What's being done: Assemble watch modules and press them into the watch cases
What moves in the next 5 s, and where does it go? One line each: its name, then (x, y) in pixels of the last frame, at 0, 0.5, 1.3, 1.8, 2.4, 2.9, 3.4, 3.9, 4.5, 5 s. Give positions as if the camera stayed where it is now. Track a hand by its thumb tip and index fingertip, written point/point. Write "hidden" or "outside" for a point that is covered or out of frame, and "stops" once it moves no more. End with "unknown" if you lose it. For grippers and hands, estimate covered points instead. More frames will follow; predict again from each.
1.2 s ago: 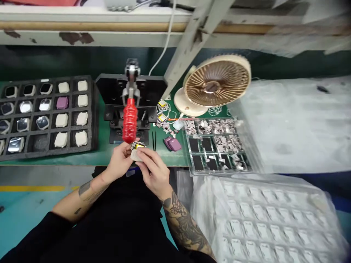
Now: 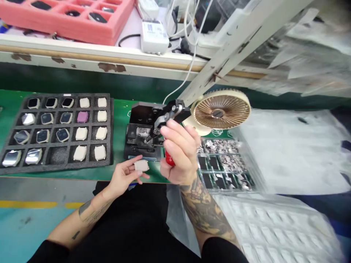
red press lever handle: (171, 152) (231, 68) (231, 68) (231, 68) (170, 145) (165, 148) stops
black tweezers: (166, 163) (166, 163) (166, 163) (166, 163) (166, 163) (175, 168) (188, 176) (178, 176) (171, 171) (195, 176)
white smartwatch case: (141, 166) (133, 167) (142, 147) (131, 151) hidden hidden hidden hidden hidden hidden
white smartwatch case: hidden (141, 148) (163, 162) (87, 159) (78, 158) (71, 157) (63, 156) stops
white smartwatch case: (63, 134) (63, 134) (63, 134) (63, 134) (63, 134) (63, 135) (106, 153) (149, 166) (151, 164) (148, 162)
white watch back cover: (141, 166) (134, 166) hidden hidden hidden hidden hidden hidden hidden hidden
left hand: (144, 171)/(143, 157) (137, 170)/(135, 160) (141, 154)/(146, 149) (82, 160)/(85, 150) (64, 143)/(62, 136) (64, 140)/(61, 140) (119, 160)/(116, 150) (156, 166)/(153, 157) (154, 167)/(153, 156) (151, 162)/(149, 154)
right hand: (156, 159)/(163, 140) (155, 161)/(147, 151) (166, 170)/(163, 156) unknown

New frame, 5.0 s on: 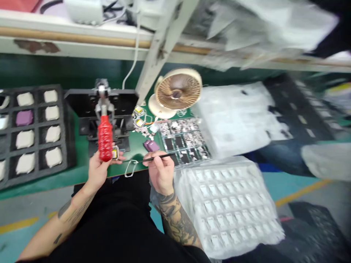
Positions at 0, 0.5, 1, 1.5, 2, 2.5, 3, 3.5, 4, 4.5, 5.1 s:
black tweezers: (158, 157) (214, 159) (135, 146) stops
white smartwatch case: (115, 153) (120, 156) (121, 156) (122, 156) (124, 157) (125, 160) (126, 163) (122, 165) (125, 165) (123, 160) (123, 160)
white watch back cover: hidden hidden hidden hidden hidden hidden hidden hidden hidden (235, 179) (123, 160)
left hand: (116, 153)/(116, 144) (121, 156)/(120, 146) (121, 158)/(120, 149) (121, 159)/(120, 150) (123, 160)/(122, 154) (128, 162)/(129, 160) (130, 165)/(130, 163) (126, 166)/(125, 169) (128, 168)/(124, 162) (128, 163)/(124, 148) (124, 167)/(124, 150)
right hand: (161, 158)/(157, 159) (205, 150)/(202, 145) (168, 138)/(165, 135) (180, 127)/(178, 127) (185, 126)/(181, 124) (170, 142)/(167, 142) (133, 157)/(130, 159) (122, 173)/(120, 162) (216, 173)/(219, 166) (243, 181)/(237, 172) (126, 164)/(121, 158)

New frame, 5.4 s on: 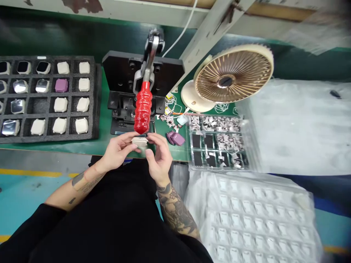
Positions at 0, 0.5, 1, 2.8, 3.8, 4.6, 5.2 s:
red press lever handle: (143, 108) (159, 111) outside (161, 117) (141, 115) stops
black tweezers: (154, 128) (154, 128) (154, 128) (154, 128) (154, 128) (166, 153) (171, 150)
white smartwatch case: hidden hidden (125, 118) (38, 107) stops
white smartwatch case: (140, 142) (127, 135) (119, 142) hidden hidden hidden hidden
white smartwatch case: (42, 85) (42, 85) (42, 85) (42, 85) hidden (137, 141) (137, 139)
white watch back cover: (140, 140) (127, 134) (119, 142) hidden hidden hidden hidden
left hand: (139, 145)/(143, 134) (128, 140)/(130, 129) (121, 148)/(120, 139) (41, 104)/(40, 101) unknown
right hand: (145, 148)/(146, 138) (145, 133)/(150, 114) unknown

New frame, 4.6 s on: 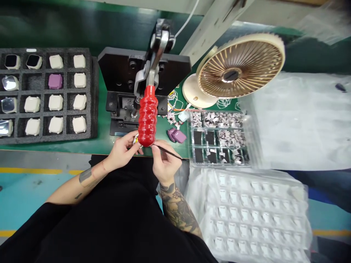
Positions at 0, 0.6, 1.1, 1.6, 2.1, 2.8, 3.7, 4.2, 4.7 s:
black tweezers: (167, 151) (173, 148) (191, 156) (222, 156) (159, 133) stops
white smartwatch case: (137, 140) (137, 137) (138, 137) (142, 141) (142, 139) (142, 142) (144, 145) (142, 144) (135, 142)
left hand: (142, 143)/(145, 132) (141, 141)/(142, 130) (141, 135)/(140, 128) (144, 142)/(144, 132) (145, 142)/(139, 131) (144, 145)/(140, 138) (148, 147)/(148, 149) (147, 146)/(143, 151) (141, 142)/(139, 144)
right hand: (153, 145)/(152, 141) (161, 145)/(160, 141) (198, 160)/(191, 159) (233, 148)/(231, 140) (221, 136)/(214, 129) (245, 137)/(241, 134) (156, 140)/(149, 137) (152, 140)/(147, 141) (140, 146)/(135, 136)

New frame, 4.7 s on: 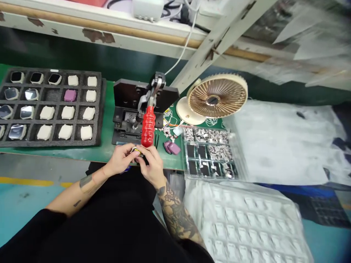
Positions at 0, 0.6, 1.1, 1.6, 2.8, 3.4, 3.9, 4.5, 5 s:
white smartwatch case: hidden hidden hidden hidden hidden (134, 131) (140, 137) (149, 145) (51, 101)
white smartwatch case: (137, 150) (139, 153) (139, 150) (141, 147) (130, 145) (126, 149) (130, 147) (140, 133) (127, 131)
white watch back cover: hidden hidden (223, 207) hidden (129, 145) (125, 149) (128, 147) hidden hidden
left hand: (142, 151)/(140, 153) (147, 158)/(144, 151) (148, 157)/(146, 143) (144, 154)/(140, 142) (128, 142)/(131, 136) (127, 155)/(127, 144) (128, 153)/(129, 141) (140, 144)/(141, 136) (58, 104)/(56, 96)
right hand: (141, 155)/(137, 144) (220, 192)/(217, 184) (221, 210)/(224, 208) unknown

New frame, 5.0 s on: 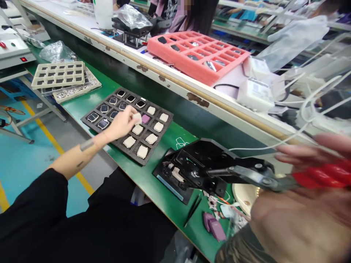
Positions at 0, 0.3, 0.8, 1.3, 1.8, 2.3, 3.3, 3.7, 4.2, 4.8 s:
black tweezers: (192, 210) (192, 210) (192, 210) (192, 210) (205, 224) (194, 220) outside outside (197, 212) (197, 212)
white smartwatch case: (141, 104) (141, 104) (146, 115) (155, 135) (173, 193) (172, 195) (173, 194) (177, 196) (175, 196) (177, 205)
left hand: (138, 121)/(139, 115) (135, 111)/(138, 109) (146, 109)/(142, 103) (157, 140)/(160, 128) (179, 200)/(178, 189) (177, 201)/(179, 190) (177, 194)/(176, 184) (178, 198)/(176, 193) (177, 202)/(176, 193) (179, 210)/(175, 208)

